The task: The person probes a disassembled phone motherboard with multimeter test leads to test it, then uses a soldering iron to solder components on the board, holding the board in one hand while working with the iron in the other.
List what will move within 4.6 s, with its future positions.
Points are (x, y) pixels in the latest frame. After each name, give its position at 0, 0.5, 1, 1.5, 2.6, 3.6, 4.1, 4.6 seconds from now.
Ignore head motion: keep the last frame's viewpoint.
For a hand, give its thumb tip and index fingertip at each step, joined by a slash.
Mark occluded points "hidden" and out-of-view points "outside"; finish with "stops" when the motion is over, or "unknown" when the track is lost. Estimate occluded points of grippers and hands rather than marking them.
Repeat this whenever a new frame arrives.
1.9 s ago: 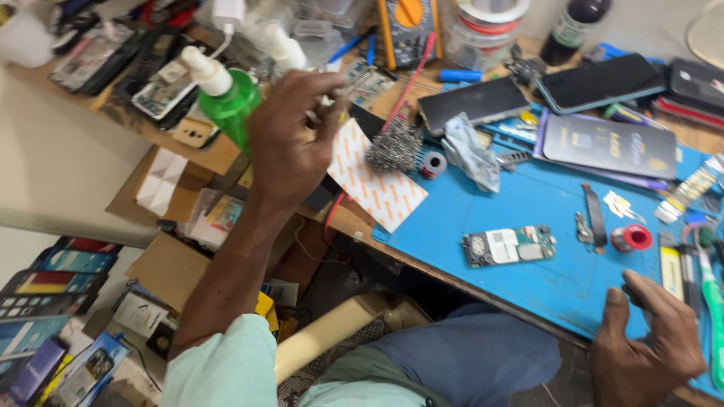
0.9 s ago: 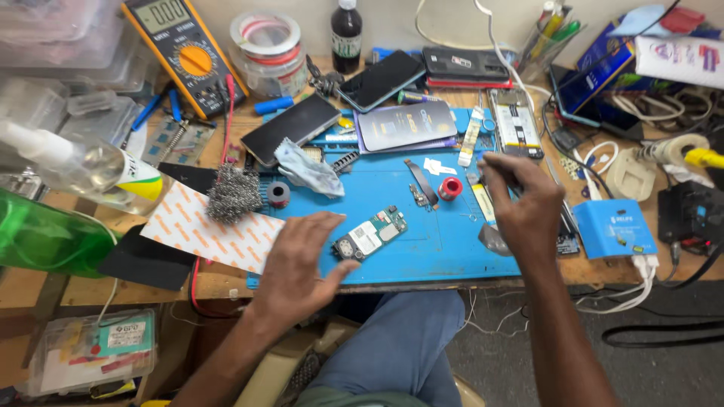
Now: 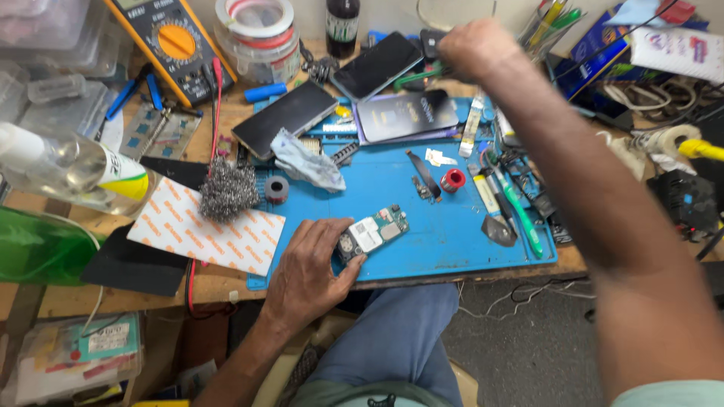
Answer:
green phone motherboard: (372, 233) (374, 236) (381, 238) (384, 241) (384, 240) (385, 241) (385, 241) (373, 237)
flux paste syringe with green plunger: (439, 72) (527, 175) (527, 216) (478, 225) (464, 227) (460, 228) (502, 225) (404, 183)
left hand: (359, 258)/(348, 220) (363, 263)/(352, 227) (379, 285)/(364, 251) (386, 300)/(374, 259) (388, 302)/(375, 261) (387, 300)/(375, 260) (388, 300)/(373, 260) (378, 286)/(357, 251)
right hand: (449, 59)/(448, 57) (505, 207)/(609, 157) (496, 233)/(606, 226) (456, 226)/(529, 224) (446, 231)/(503, 230) (443, 232)/(497, 234) (489, 228)/(568, 239) (405, 200)/(406, 159)

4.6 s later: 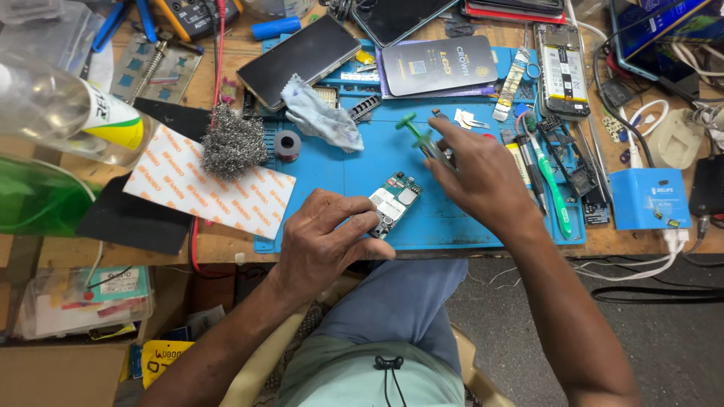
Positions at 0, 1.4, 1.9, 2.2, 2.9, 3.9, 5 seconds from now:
steel wool ball: (233, 142) (233, 142) (241, 133) (314, 234) (316, 227) (301, 221) hidden
yellow soldering iron: hidden hidden (558, 313) (441, 298) (424, 298) (414, 322) (504, 182)
left hand: (393, 256)/(373, 218) (317, 185)/(309, 163) (239, 158)/(245, 123) (318, 264)/(315, 240) (307, 238)/(315, 189) (293, 227)/(292, 197) unknown
right hand: (428, 163)/(432, 117) (618, 219)/(629, 215) (540, 301)/(544, 296) (426, 291)/(429, 276) (384, 267)/(384, 259) (415, 313)/(409, 298) (498, 189)/(494, 172)

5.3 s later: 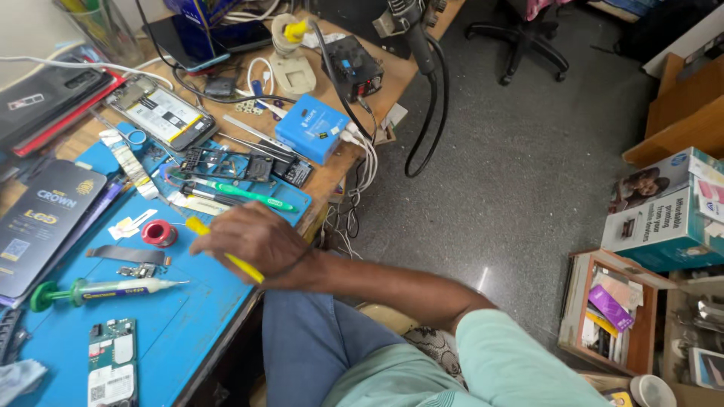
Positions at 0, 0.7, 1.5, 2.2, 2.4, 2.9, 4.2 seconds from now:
green phone motherboard: (112, 367) (129, 372) outside outside outside outside outside
yellow soldering iron: (221, 246) (201, 372) (251, 263) (232, 244) (232, 241) (226, 247) (230, 288)
left hand: (112, 357)/(61, 349) outside outside/(156, 393) outside/(153, 392) outside/(146, 391) outside/(146, 395) outside/(153, 395)
right hand: (215, 254)/(198, 248) (200, 394)/(168, 387) (238, 265)/(225, 250) (214, 252)/(217, 254) (215, 245)/(219, 248) (206, 254)/(216, 257) (201, 298)/(207, 295)

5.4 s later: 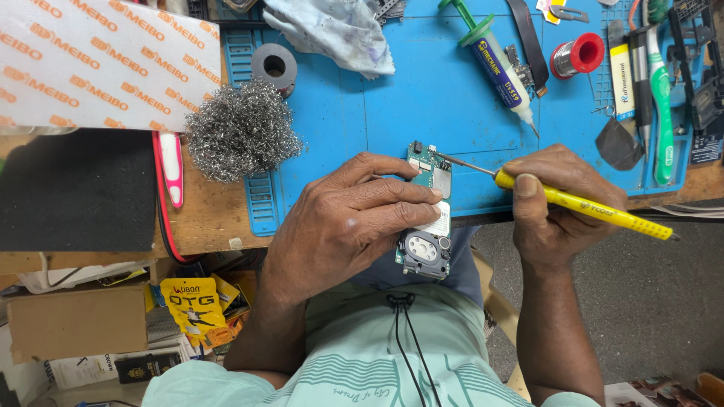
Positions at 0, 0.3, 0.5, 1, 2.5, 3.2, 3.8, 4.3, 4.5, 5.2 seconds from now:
green phone motherboard: (427, 210) (426, 210) (425, 211) (410, 205) (405, 204) (401, 204) (404, 202) (402, 202) (400, 202) (405, 201)
yellow soldering iron: (560, 198) (559, 197) (562, 198) (612, 189) (550, 196) (580, 192) (641, 173) (694, 183) (708, 189) (609, 183)
left hand: (406, 234)/(434, 211) (404, 234)/(435, 210) (406, 235)/(434, 212) (396, 228)/(413, 211) (391, 223)/(412, 209) (394, 221)/(410, 194) (391, 211)/(415, 188) (388, 217)/(412, 190) (386, 217)/(410, 190) (387, 209)/(415, 190)
right hand: (526, 171)/(521, 165) (525, 169)/(520, 166) (529, 171)/(524, 165) (596, 172)/(578, 166) (511, 170)/(508, 163) (550, 168)/(537, 161) (635, 158)/(638, 130) (683, 147)/(679, 132) (705, 158)/outside (555, 156)/(601, 128)

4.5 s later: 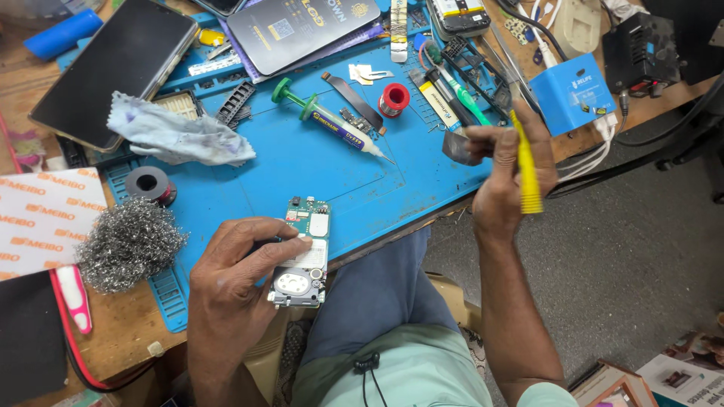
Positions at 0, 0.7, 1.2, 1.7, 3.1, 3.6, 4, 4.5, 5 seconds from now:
green phone motherboard: (302, 252) (306, 249) (301, 246) (301, 243) (309, 250) (309, 250) (309, 249) (309, 248) (317, 243)
flux paste syringe with green plunger: (330, 121) (330, 121) (319, 111) (510, 7) (502, 24) stops
yellow soldering iron: (525, 156) (459, 177) (352, 141) (531, 19) (476, 170) (474, 170) (483, 172) (494, 170) (483, 159)
right hand: (508, 136)/(514, 114) (416, 171)/(430, 140) (349, 146)/(332, 108) (506, 20)/outside (457, 159)/(463, 140) (454, 158)/(462, 141) (467, 160)/(471, 135) (478, 165)/(474, 139) (461, 137)/(465, 124)

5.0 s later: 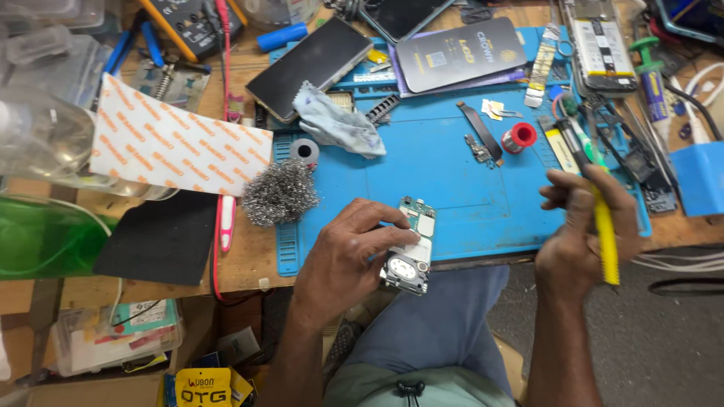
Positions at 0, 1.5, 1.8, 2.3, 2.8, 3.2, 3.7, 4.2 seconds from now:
yellow soldering iron: (602, 215) (446, 137) (516, 123) (506, 115) (425, 119) (669, 245) (642, 236) (561, 142)
black flex ribbon cable: (481, 131) (481, 131) (481, 131) (482, 107) (388, 112) (401, 119) stops
right hand: (582, 187)/(590, 176) (429, 132)/(415, 102) (496, 130)/(487, 87) (513, 115)/(492, 75) (409, 118)/(398, 83) (696, 245)/(681, 194) (618, 205)/(639, 178) (511, 137)/(536, 99)

